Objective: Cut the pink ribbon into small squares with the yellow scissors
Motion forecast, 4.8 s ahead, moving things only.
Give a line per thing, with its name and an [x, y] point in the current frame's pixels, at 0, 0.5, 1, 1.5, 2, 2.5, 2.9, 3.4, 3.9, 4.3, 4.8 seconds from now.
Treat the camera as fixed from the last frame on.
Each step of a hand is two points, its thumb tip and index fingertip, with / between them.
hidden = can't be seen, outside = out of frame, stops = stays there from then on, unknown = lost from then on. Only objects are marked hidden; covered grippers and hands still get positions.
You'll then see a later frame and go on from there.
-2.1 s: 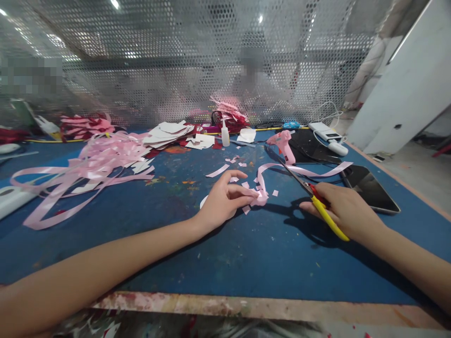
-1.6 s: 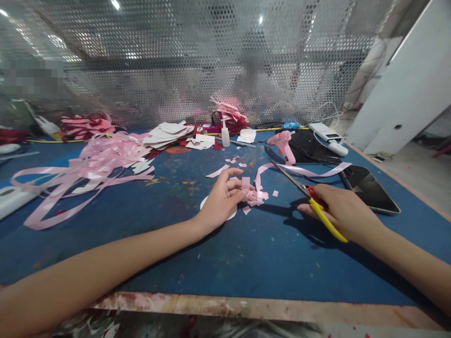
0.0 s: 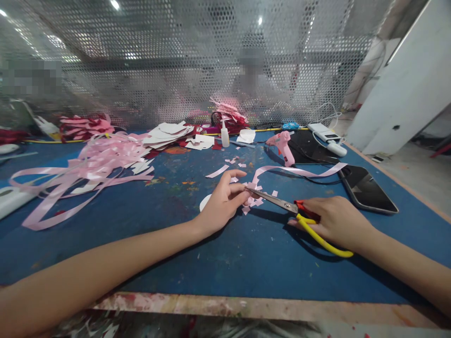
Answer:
scissors with yellow and red handles: [297, 209] [310, 195] [297, 205] [297, 207] [297, 209] [296, 211] [296, 210] [299, 207] [297, 209] [296, 212] [296, 213]
left hand: [252, 193]/[246, 178] [248, 191]/[245, 179] [249, 191]/[238, 175] [249, 190]/[237, 177] [250, 193]/[238, 178] [251, 197]/[241, 181] [251, 197]/[241, 181] [252, 195]/[240, 177] [252, 196]/[241, 177] [254, 198]/[243, 180] [254, 202]/[243, 179]
right hand: [292, 220]/[313, 223] [297, 210]/[314, 207] [294, 217]/[315, 216] [294, 218]/[316, 219] [293, 221]/[315, 219] [294, 223]/[311, 220] [293, 218]/[314, 220] [292, 221]/[316, 217] [294, 221]/[313, 218] [293, 224]/[310, 219] [293, 225]/[313, 221]

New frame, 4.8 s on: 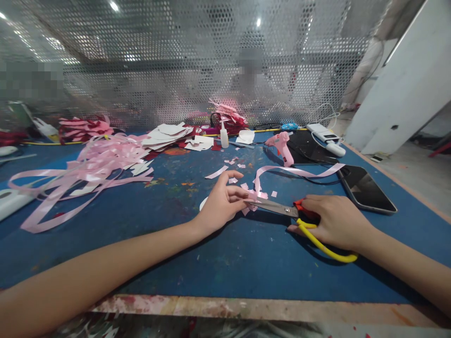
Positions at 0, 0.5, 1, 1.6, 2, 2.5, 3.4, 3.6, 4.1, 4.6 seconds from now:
scissors with yellow and red handles: [296, 213] [297, 214] [298, 204] [301, 201] [301, 202] [298, 208] [297, 210] [297, 210] [302, 199] [299, 202]
left hand: [253, 203]/[242, 180] [253, 203]/[244, 181] [254, 200]/[243, 181] [251, 196]/[238, 177] [250, 193]/[237, 175] [251, 194]/[237, 174] [253, 197]/[239, 177] [255, 199]/[241, 178] [256, 201]/[243, 178] [252, 196]/[241, 176]
right hand: [293, 225]/[312, 222] [293, 225]/[315, 223] [293, 215]/[314, 216] [295, 213]/[311, 211] [296, 215]/[310, 208] [296, 216]/[306, 213] [292, 220]/[314, 223] [292, 219]/[314, 223] [293, 216]/[307, 204] [293, 213]/[313, 211]

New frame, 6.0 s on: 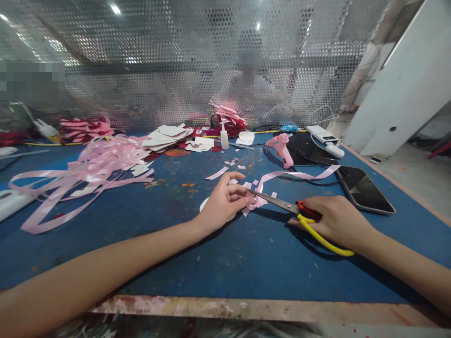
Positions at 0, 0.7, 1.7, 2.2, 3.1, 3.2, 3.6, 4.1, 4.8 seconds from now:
scissors with yellow and red handles: [297, 209] [299, 203] [295, 211] [295, 213] [298, 197] [298, 197] [301, 194] stops
long pink ribbon strip: [289, 174] [288, 171] [286, 170] [285, 170] [279, 171] stops
left hand: [254, 200]/[244, 182] [251, 196]/[240, 178] [250, 200]/[237, 177] [252, 199]/[241, 178] [254, 204]/[246, 183] [254, 206]/[248, 186] [250, 198]/[249, 188] [246, 202]/[255, 196] [254, 224]/[259, 235]
right hand: [292, 219]/[315, 221] [295, 214]/[315, 213] [292, 222]/[312, 220] [292, 222]/[314, 223] [295, 207]/[303, 200] [297, 206]/[302, 196] [298, 204]/[302, 195] [298, 204]/[306, 198] [299, 205]/[308, 198]

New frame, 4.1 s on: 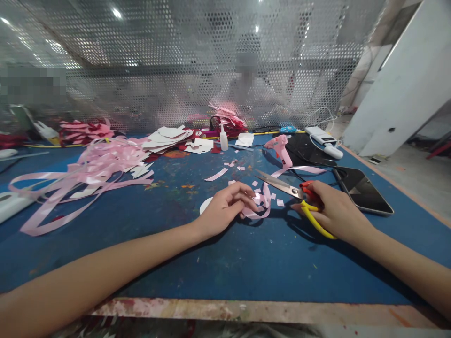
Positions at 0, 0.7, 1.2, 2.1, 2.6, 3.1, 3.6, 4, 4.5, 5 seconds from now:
scissors with yellow and red handles: [300, 194] [301, 195] [308, 192] [312, 191] [297, 208] [296, 212] [295, 213] [308, 200] [296, 211] [295, 213]
left hand: [245, 203]/[254, 198] [253, 225]/[259, 237] [246, 191]/[251, 193] [246, 190]/[251, 200] [249, 198]/[255, 205] [247, 197]/[256, 202] [249, 198]/[254, 209] [251, 196]/[257, 196] [249, 193]/[255, 195] [252, 197]/[258, 201]
right hand: [297, 205]/[305, 199] [298, 206]/[307, 200] [299, 205]/[315, 202] [303, 205]/[305, 182] [293, 222]/[308, 217] [294, 225]/[310, 222] [293, 225]/[312, 225] [296, 218]/[310, 209] [293, 221]/[312, 220] [291, 224]/[310, 224]

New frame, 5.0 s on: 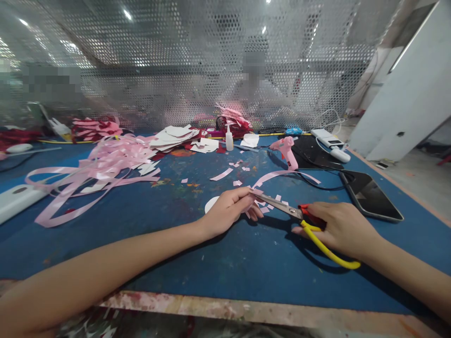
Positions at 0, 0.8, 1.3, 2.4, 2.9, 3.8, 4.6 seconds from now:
scissors with yellow and red handles: [300, 215] [301, 215] [310, 203] [301, 215] [301, 215] [302, 212] [306, 208]
left hand: [258, 197]/[264, 202] [258, 198]/[263, 207] [256, 192]/[259, 192] [256, 199]/[260, 208] [255, 198]/[259, 207] [256, 193]/[259, 200] [255, 193]/[259, 200]
right hand: [296, 226]/[316, 227] [297, 226]/[319, 229] [296, 228]/[319, 216] [296, 226]/[317, 228] [296, 225]/[319, 229] [296, 225]/[317, 222] [298, 220]/[317, 218]

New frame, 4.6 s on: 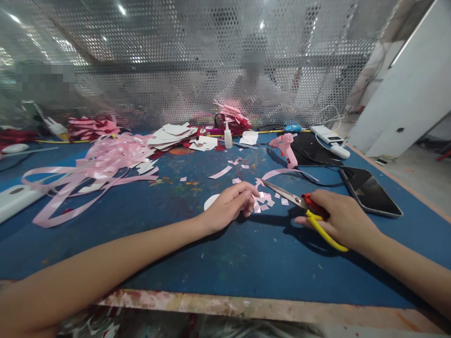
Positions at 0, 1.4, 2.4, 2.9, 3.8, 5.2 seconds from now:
scissors with yellow and red handles: [305, 205] [298, 211] [299, 206] [299, 207] stops
right hand: [297, 217]/[316, 215] [295, 222]/[315, 223] [296, 218]/[313, 216] [295, 221]/[314, 219] [295, 221]/[316, 223] [295, 223]/[318, 224]

